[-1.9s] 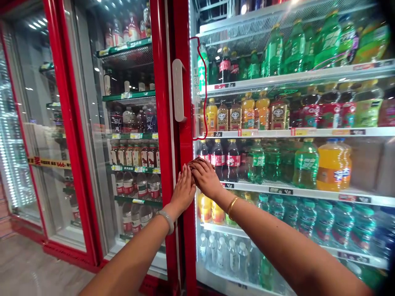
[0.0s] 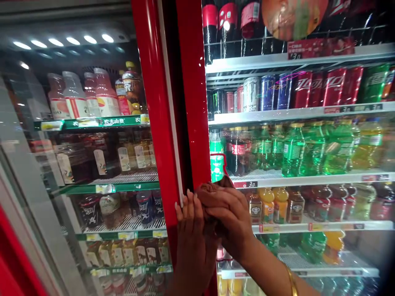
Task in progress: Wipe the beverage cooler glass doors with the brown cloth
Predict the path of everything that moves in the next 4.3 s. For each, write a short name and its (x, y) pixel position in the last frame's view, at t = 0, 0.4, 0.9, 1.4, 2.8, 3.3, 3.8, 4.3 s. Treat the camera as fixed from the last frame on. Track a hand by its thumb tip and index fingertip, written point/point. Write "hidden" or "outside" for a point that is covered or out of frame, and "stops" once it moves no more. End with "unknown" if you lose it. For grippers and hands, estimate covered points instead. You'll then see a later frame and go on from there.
brown cloth: (213, 197) (209, 187) (208, 152) (216, 120) hidden outside outside outside
left hand: (213, 233)/(196, 204) (215, 224)/(201, 191) (224, 186)/(214, 158) (227, 140)/(213, 99) outside outside outside outside
right hand: (213, 222)/(206, 216) (201, 220)/(195, 214) (204, 173)/(197, 166) (200, 136)/(190, 129) unknown

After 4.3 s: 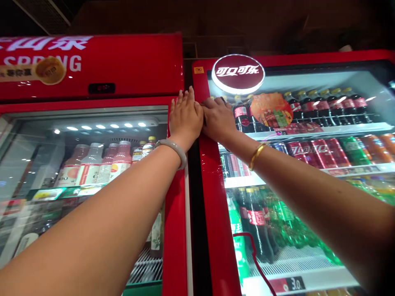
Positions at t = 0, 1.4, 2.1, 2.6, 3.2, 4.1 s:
brown cloth: (211, 105) (225, 120) (227, 161) (236, 261) outside outside
left hand: (196, 105)/(192, 90) (208, 123)/(207, 106) (211, 156)/(203, 134) (222, 281)/(216, 231) outside outside
right hand: (199, 112)/(198, 110) (216, 125)/(215, 119) (213, 181)/(207, 172) (230, 281)/(227, 265) outside outside

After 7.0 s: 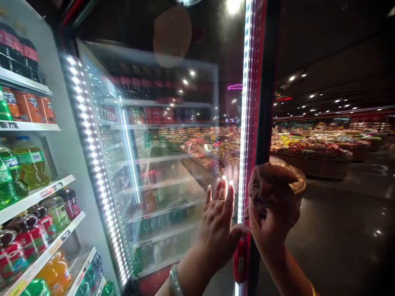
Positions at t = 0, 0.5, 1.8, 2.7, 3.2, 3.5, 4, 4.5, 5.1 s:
brown cloth: (272, 189) hidden (223, 68) (212, 33) (194, 50) (174, 69) (158, 75) (148, 80) (141, 85)
red-framed glass Coca-Cola cooler door: (176, 181) (171, 168) (172, 148) (168, 153) (168, 163) stops
left hand: (247, 229)/(231, 191) (234, 197)/(228, 166) (210, 81)/(204, 63) (178, 67)/(176, 46) (170, 71)/(167, 51) (162, 79)/(159, 59) (148, 80)/(141, 60) (139, 89)/(134, 71) (126, 93)/(120, 77)

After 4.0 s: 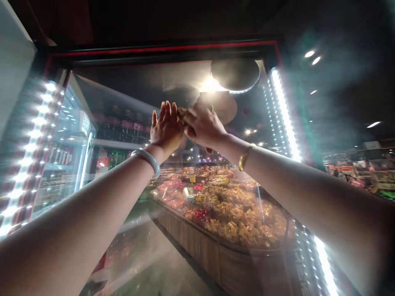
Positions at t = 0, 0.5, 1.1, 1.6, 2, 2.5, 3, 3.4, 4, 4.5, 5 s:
brown cloth: (196, 119) (182, 123) (170, 127) (154, 129) (129, 137) (122, 148) (116, 163) (128, 152) (158, 158) (194, 163) (223, 160)
left hand: (180, 123)/(175, 104) (164, 131)/(161, 113) (142, 135)/(138, 116) (129, 140)/(125, 122) (108, 148)/(101, 127) (104, 164)/(101, 141) (100, 186)/(92, 162) (112, 186)/(104, 161) (136, 183)/(132, 158) (164, 186)/(161, 159) (192, 183)/(190, 156)
right hand: (190, 127)/(184, 115) (174, 130)/(168, 117) (157, 136)/(155, 126) (140, 136)/(137, 125) (118, 144)/(112, 137) (110, 163)/(104, 157) (105, 178)/(97, 172) (118, 168)/(105, 158) (149, 175)/(141, 166) (183, 181)/(173, 174) (211, 178)/(203, 172)

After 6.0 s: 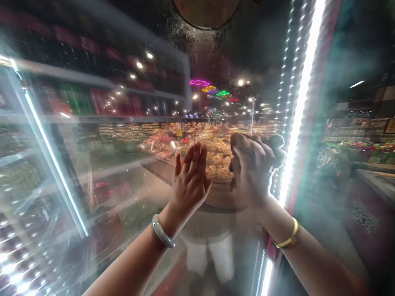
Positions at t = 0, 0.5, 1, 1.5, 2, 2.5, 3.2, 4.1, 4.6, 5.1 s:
brown cloth: (253, 152) (204, 161) (179, 185) (199, 206) (374, 235) outside hidden hidden hidden hidden
red-framed glass Coca-Cola cooler door: (170, 169) (170, 169) (170, 169) (165, 170) (197, 177) (252, 210) outside hidden hidden hidden
left hand: (207, 174)/(205, 148) (175, 192)/(167, 170) (164, 210)/(156, 190) (186, 224)/(179, 202) (290, 249)/(301, 221) unknown
right hand: (233, 163)/(231, 147) (193, 181)/(183, 167) (173, 207)/(164, 201) (202, 223)/(194, 222) (340, 260)/(334, 255) unknown

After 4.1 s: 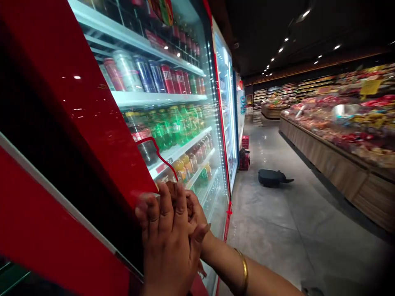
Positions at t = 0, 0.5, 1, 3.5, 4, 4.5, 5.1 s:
brown cloth: (188, 201) (178, 184) (185, 171) (187, 135) (195, 128) (203, 125) (205, 129)
left hand: (201, 221)/(181, 189) (184, 205)/(167, 182) (194, 201)/(183, 186) unknown
right hand: (170, 221)/(175, 197) (165, 209)/(161, 198) (178, 191)/(176, 185) (184, 144)/(184, 133) (193, 138)/(192, 128) (201, 133)/(202, 123) (203, 136)/(204, 128)

